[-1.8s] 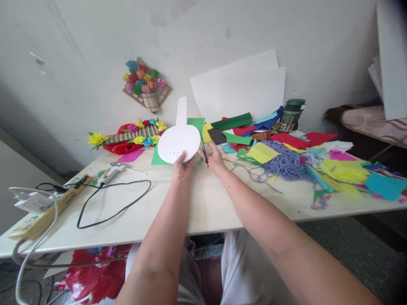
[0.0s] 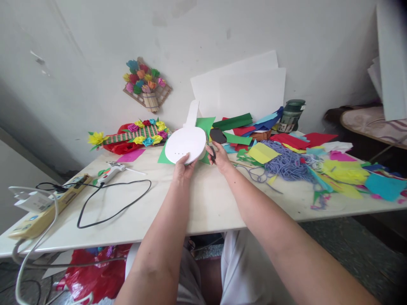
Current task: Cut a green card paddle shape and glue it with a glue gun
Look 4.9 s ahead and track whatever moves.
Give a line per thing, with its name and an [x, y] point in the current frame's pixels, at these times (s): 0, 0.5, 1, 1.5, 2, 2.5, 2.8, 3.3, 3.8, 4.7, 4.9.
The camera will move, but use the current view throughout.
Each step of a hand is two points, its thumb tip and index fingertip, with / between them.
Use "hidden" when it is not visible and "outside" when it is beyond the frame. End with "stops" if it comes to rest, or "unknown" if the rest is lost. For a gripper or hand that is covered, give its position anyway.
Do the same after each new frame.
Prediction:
left hand: [190, 155]/[181, 148] [190, 156]/[184, 149] [188, 155]/[180, 149] [187, 153]/[179, 146] [189, 154]/[183, 148] [188, 155]/[182, 148] [186, 155]/[181, 149] [177, 151]/[171, 149] [178, 153]/[171, 149] [182, 154]/[173, 149] [182, 154]/[173, 149]

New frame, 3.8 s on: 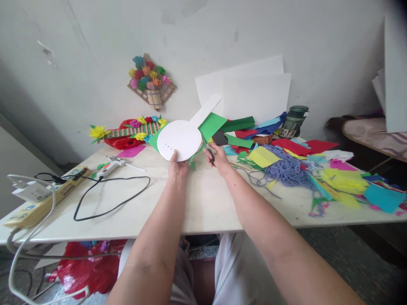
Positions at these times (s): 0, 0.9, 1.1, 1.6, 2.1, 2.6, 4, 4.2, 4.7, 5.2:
right hand: [203, 149]/[208, 144] [205, 148]/[210, 144] [205, 148]/[211, 143] [206, 148]/[212, 143] [206, 148]/[212, 143] [207, 149]/[211, 143] [208, 150]/[211, 144] [207, 150]/[210, 146] [208, 152]/[209, 154] [206, 151]/[210, 150]

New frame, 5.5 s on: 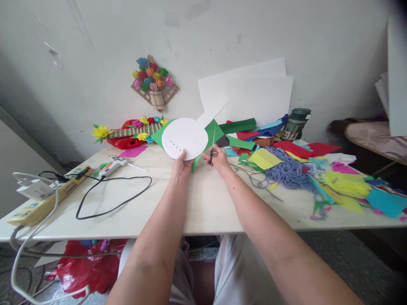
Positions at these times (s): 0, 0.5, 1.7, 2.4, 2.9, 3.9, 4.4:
white paddle shape with green card backing: [186, 138] [189, 137] [195, 138] [198, 142] [188, 137] [190, 142] [195, 144]
black-handled scissors: [212, 151] [215, 152] [221, 149] [226, 146] [221, 149] [211, 167] [209, 168]
left hand: [185, 151]/[178, 145] [188, 151]/[182, 145] [192, 152]/[188, 146] [184, 151]/[185, 147] [181, 152]/[178, 145] [179, 154]/[178, 147] [182, 155]/[182, 149]
right hand: [202, 153]/[209, 151] [206, 152]/[215, 146] [212, 146]/[218, 147] [218, 144]/[224, 145] [214, 146]/[216, 148] [207, 173]/[208, 173] [205, 175]/[206, 174]

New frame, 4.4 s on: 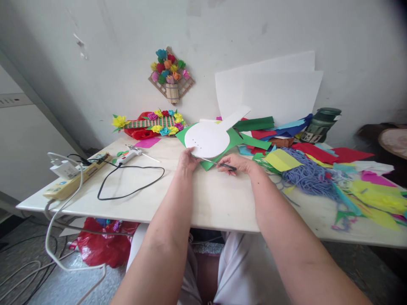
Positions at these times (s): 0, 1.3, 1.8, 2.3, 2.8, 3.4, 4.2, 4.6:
black-handled scissors: [221, 164] [218, 164] [218, 164] [218, 160] [235, 144] [247, 143] [257, 146] [270, 150]
left hand: [195, 149]/[195, 143] [196, 149]/[196, 143] [196, 149]/[197, 144] [193, 147]/[193, 141] [194, 147]/[192, 139] [192, 148]/[190, 139] [187, 145]/[187, 136] [189, 145]/[188, 138]
right hand: [218, 170]/[218, 170] [215, 171]/[215, 169] [215, 171]/[215, 168] [216, 165]/[217, 165] [226, 143]/[231, 142] [241, 136]/[241, 140] [261, 134]/[253, 137] [276, 135]/[257, 136]

